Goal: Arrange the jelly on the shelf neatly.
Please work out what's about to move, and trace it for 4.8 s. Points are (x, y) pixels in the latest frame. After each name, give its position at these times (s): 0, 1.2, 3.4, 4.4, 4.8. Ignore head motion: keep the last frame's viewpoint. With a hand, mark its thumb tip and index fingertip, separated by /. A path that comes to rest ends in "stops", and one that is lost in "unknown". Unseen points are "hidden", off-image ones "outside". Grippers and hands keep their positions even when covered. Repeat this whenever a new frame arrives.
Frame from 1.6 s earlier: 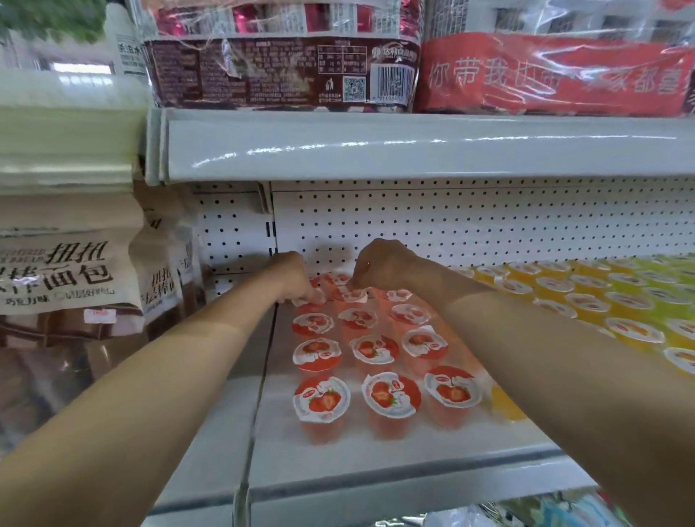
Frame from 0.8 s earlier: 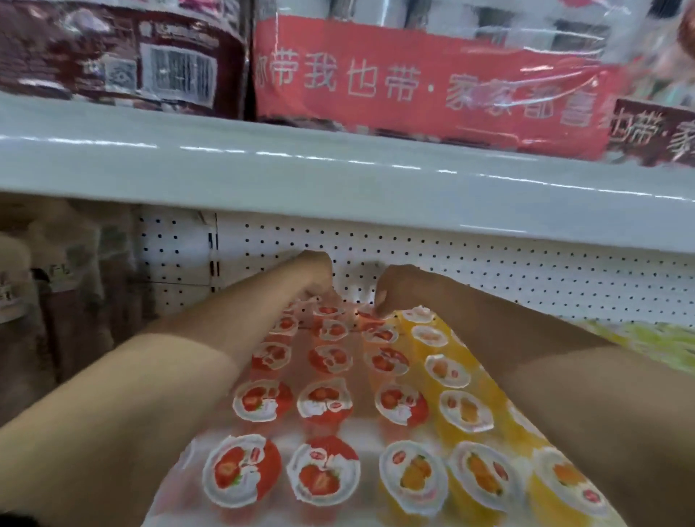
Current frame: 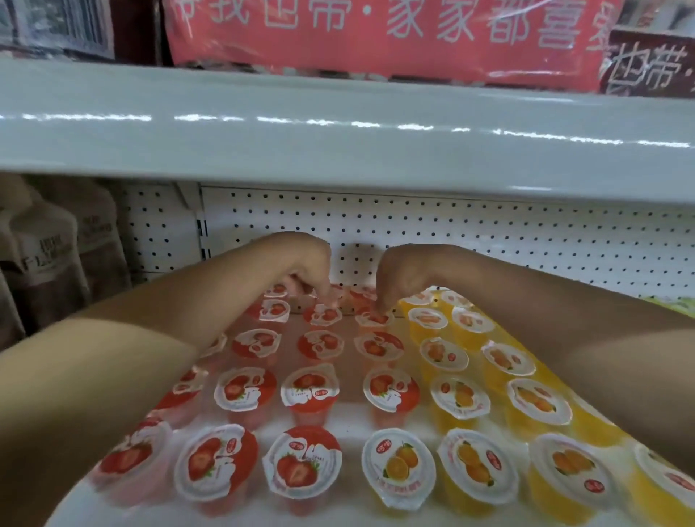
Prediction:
orange jelly cup: (399, 473) (399, 473) (395, 470) (380, 473) (380, 473)
left hand: (337, 305)/(319, 288) (337, 353)/(324, 336) (322, 504)/(310, 427) unknown
right hand: (371, 311)/(393, 303) (372, 360)/(392, 343) outside/(376, 450) (444, 290)/(454, 273) (468, 289)/(470, 275)

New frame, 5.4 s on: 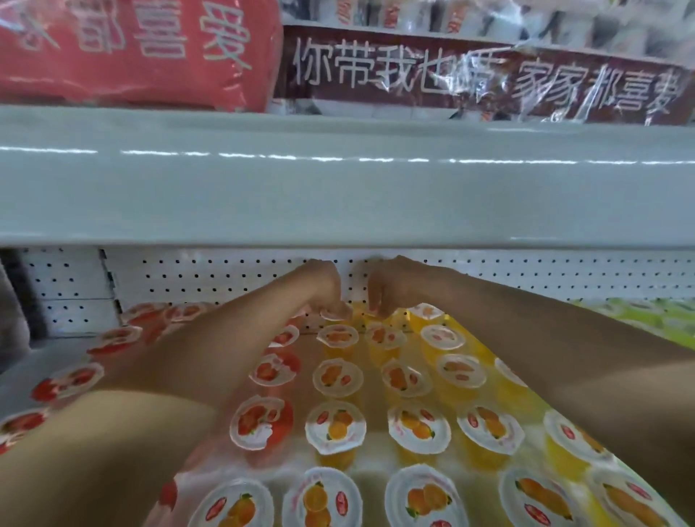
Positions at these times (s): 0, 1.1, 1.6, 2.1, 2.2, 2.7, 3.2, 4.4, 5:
left hand: (344, 313)/(322, 313) (350, 345)/(331, 336) (356, 348)/(328, 330) (362, 386)/(339, 363) (361, 394)/(334, 371) (369, 352)/(332, 339) (361, 349)/(335, 333) (366, 384)/(341, 369) (370, 434)/(335, 411)
right hand: (378, 317)/(379, 307) (388, 348)/(385, 328) (391, 343)/(390, 314) (387, 396)/(397, 358) (391, 395)/(401, 359) (390, 373)/(385, 336) (378, 344)/(407, 333) (393, 389)/(397, 357) (408, 460)/(398, 406)

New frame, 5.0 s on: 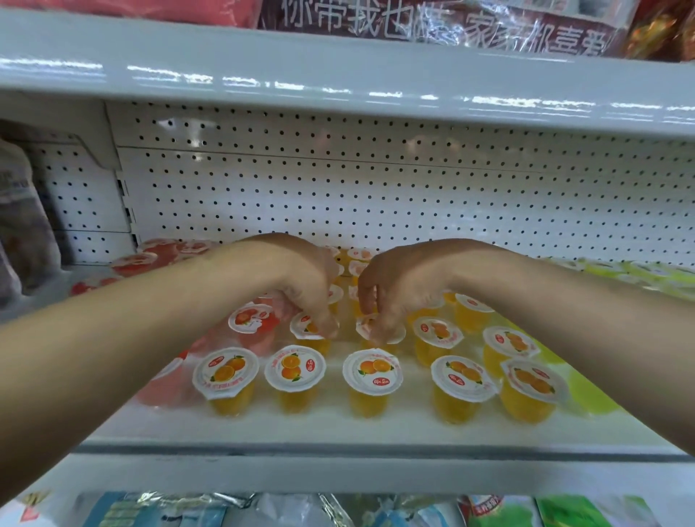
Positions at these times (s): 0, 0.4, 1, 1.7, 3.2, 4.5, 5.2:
orange jelly cup: (227, 380) (227, 380) (227, 380) (230, 377) (216, 390) (216, 390) hidden
orange jelly cup: (294, 377) (294, 377) (314, 380) (314, 379) (301, 388) stops
orange jelly cup: (371, 379) (371, 379) (379, 385) (388, 386) stops
left hand: (340, 331)/(312, 311) (330, 337)/(311, 305) (329, 407)/(309, 358) (255, 401)/(226, 356) (383, 239)/(371, 234) (431, 283)/(410, 265) (447, 303)/(417, 290)
right hand: (365, 344)/(365, 315) (352, 359)/(341, 321) (375, 416)/(358, 357) (303, 411)/(327, 357) (439, 241)/(452, 236) (458, 284)/(453, 268) (475, 313)/(475, 295)

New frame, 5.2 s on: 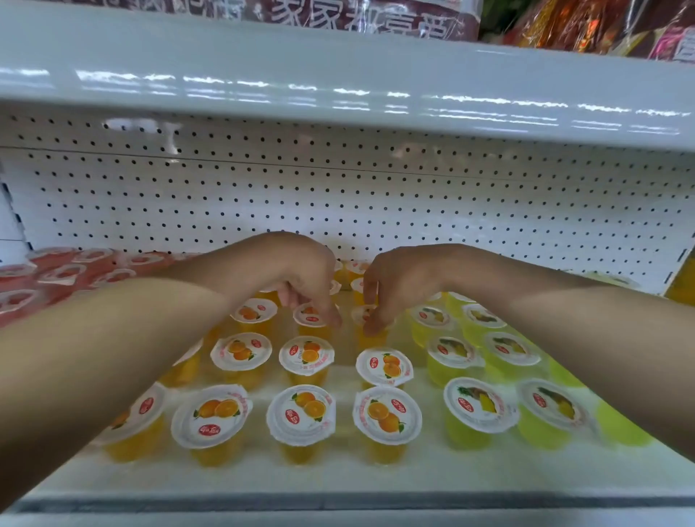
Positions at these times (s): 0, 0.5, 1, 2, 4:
left hand: (342, 320)/(316, 305) (343, 308)/(316, 291) (337, 295)/(316, 278) (335, 322)/(319, 297) (343, 412)/(321, 359)
right hand: (362, 333)/(376, 310) (364, 323)/(377, 298) (365, 298)/(378, 286) (359, 330)/(375, 305) (372, 467)/(354, 387)

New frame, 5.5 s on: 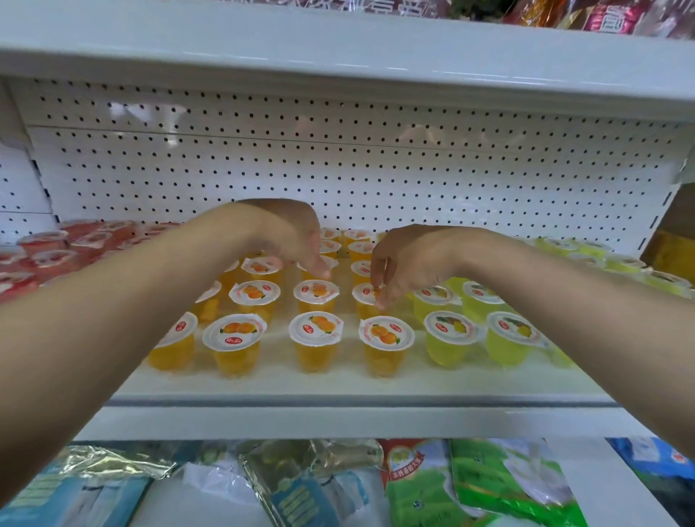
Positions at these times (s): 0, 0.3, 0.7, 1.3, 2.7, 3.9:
left hand: (336, 278)/(315, 263) (339, 265)/(318, 254) (338, 274)/(322, 259) (339, 276)/(328, 260) (416, 240)/(394, 237) (426, 259)/(404, 246)
right hand: (372, 308)/(375, 286) (369, 269)/(378, 253) (360, 275)/(371, 264) (361, 274)/(370, 259) (437, 242)/(444, 236) (447, 258)/(448, 246)

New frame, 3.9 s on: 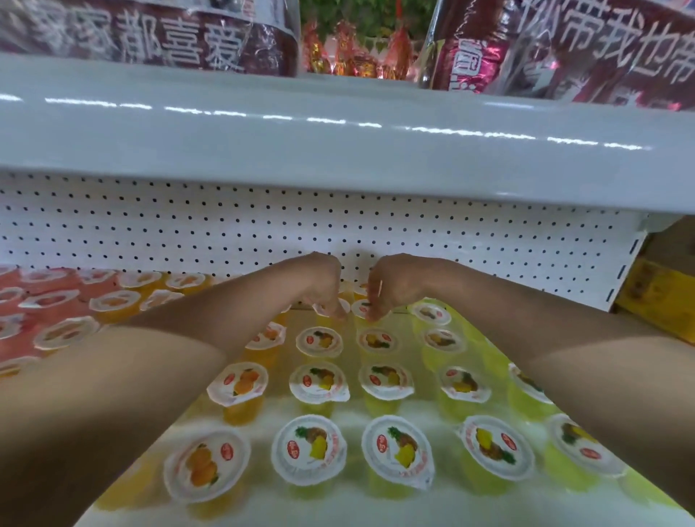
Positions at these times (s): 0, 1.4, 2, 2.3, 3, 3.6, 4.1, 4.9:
pineapple jelly cup: (396, 457) (396, 457) (396, 457) (396, 457) (396, 457) (391, 462) (410, 471) (416, 485)
left hand: (345, 318)/(324, 302) (355, 347)/(325, 326) (353, 342)/(312, 324) (337, 399)/(329, 358) (359, 396)/(320, 369) (329, 500)/(314, 416) (335, 502)/(325, 419) (233, 505)/(252, 412)
right hand: (364, 321)/(375, 302) (368, 353)/(379, 328) (366, 351)/(378, 319) (367, 402)/(388, 366) (378, 395)/(376, 347) (379, 498)/(377, 411) (416, 507)/(381, 423) (303, 508)/(308, 422)

